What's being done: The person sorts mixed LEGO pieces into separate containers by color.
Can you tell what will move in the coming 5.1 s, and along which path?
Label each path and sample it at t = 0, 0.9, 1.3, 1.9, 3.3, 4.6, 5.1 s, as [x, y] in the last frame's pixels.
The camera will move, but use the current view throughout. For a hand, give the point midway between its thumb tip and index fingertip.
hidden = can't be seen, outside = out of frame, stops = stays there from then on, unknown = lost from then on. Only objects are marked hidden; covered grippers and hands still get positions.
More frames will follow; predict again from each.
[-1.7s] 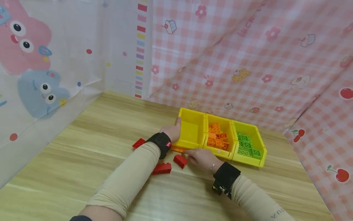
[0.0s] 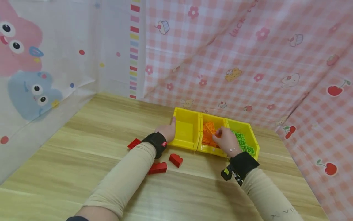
small orange LEGO piece: hidden hidden hidden [151, 161] [158, 159] [210, 130] hidden
left hand: [174, 122] [173, 123] [174, 123] [174, 124] [158, 159] [209, 133] [163, 158]
right hand: [212, 135] [210, 126] [243, 133] [251, 138] stops

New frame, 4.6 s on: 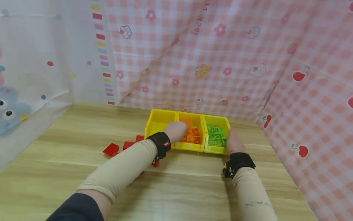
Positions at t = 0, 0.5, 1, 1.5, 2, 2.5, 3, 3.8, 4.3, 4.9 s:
long narrow red LEGO brick: [156, 163] [156, 163] [135, 172] [154, 142] [166, 137] stops
wide red LEGO brick: [104, 185] [104, 185] [104, 185] [104, 185] [104, 185] [104, 185] [104, 185] [104, 181] [113, 178] [161, 132]
left hand: [185, 131] [138, 160] [132, 172] [151, 144] [162, 136] [162, 137] [158, 136] [105, 178] [116, 176] [160, 131]

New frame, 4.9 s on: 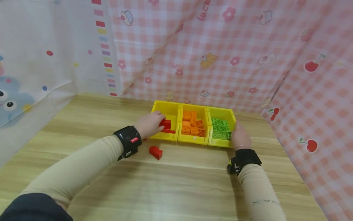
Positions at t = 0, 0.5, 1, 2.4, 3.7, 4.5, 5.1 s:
wide red LEGO brick: [165, 125] [173, 126] [172, 128] stops
long narrow red LEGO brick: hidden hidden hidden [126, 148] [171, 119] [172, 123] [173, 124]
left hand: [164, 124] [171, 123] [170, 126] [127, 139] [167, 119] [168, 122] [169, 122]

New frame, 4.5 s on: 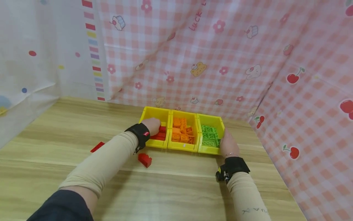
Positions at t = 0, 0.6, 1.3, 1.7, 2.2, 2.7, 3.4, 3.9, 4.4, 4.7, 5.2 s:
sloped red LEGO piece: [98, 147] [98, 147] [98, 147] [100, 150] [101, 149] [103, 142] [146, 126] [156, 132] [158, 134] [159, 134] [154, 133]
left hand: [157, 128] [159, 127] [130, 129] [106, 142] [106, 147] [107, 141] [146, 126] [156, 131] [159, 133] [158, 133] [139, 135]

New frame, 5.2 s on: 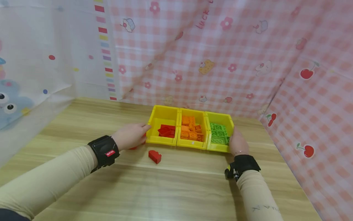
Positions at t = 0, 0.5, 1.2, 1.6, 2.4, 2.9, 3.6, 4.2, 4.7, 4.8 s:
stepped red LEGO brick: [133, 148] [132, 143] [133, 144] [132, 135] [169, 119] [171, 122] stops
left hand: [149, 132] [132, 140] [133, 143] [134, 135] [169, 120] [171, 121] [172, 123] [162, 120] [144, 121] [142, 122]

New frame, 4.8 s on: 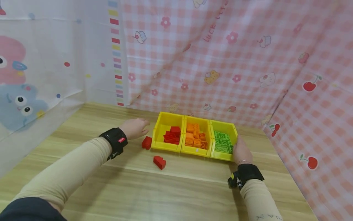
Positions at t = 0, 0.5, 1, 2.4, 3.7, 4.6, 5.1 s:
small square red LEGO brick: [147, 142] [148, 142] [148, 142] [150, 125] [170, 121] [168, 129] [167, 128]
left hand: [149, 127] [150, 137] [151, 139] [151, 126] [170, 123] [168, 127] [163, 132]

